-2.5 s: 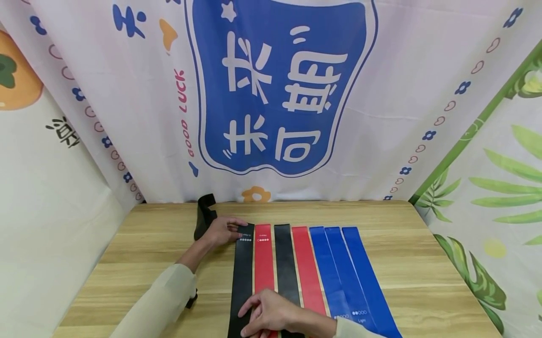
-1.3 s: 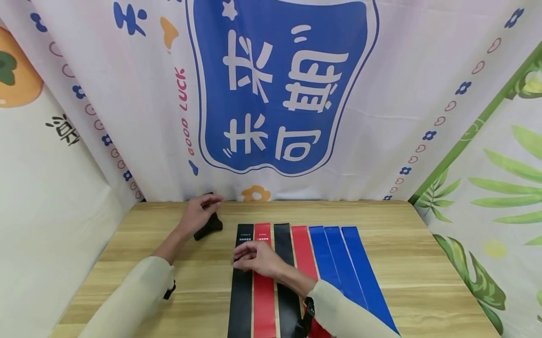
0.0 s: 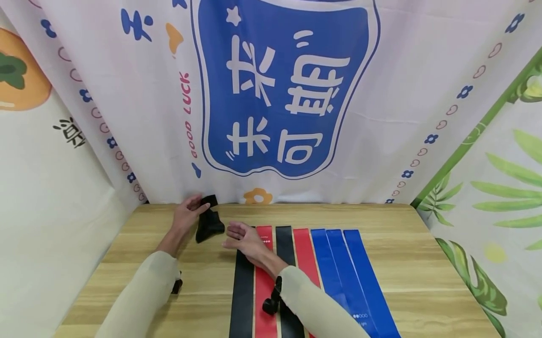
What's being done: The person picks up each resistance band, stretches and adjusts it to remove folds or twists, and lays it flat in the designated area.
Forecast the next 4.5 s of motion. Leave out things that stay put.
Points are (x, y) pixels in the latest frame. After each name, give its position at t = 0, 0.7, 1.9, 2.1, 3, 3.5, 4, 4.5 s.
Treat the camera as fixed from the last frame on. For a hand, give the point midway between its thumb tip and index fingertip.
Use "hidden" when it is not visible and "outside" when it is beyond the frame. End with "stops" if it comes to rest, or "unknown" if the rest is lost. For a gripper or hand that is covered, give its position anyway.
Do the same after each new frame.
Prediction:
black resistance band: (208, 222) (208, 222) (207, 227) (207, 227) (203, 229) stops
right hand: (219, 232) (211, 233) (209, 234) (207, 238) (207, 236) (214, 233) (214, 237) (210, 241)

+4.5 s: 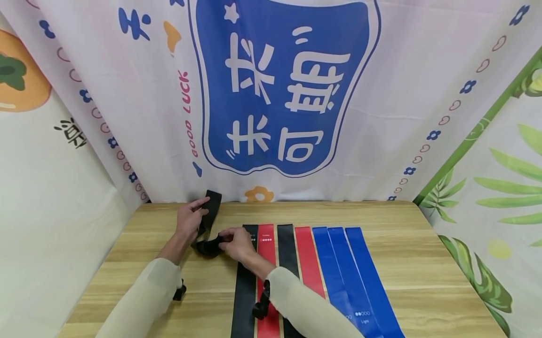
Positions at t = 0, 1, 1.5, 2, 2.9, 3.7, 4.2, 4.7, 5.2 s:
black resistance band: (203, 231) (203, 231) (211, 231) (216, 229) (225, 243) (220, 262) (220, 272) stops
left hand: (201, 203) (198, 201) (200, 198) (202, 194) (214, 199) (216, 217) (220, 226) stops
right hand: (212, 239) (217, 247) (223, 255) (229, 259) (221, 279) (211, 294) (208, 306) (210, 312) (211, 315)

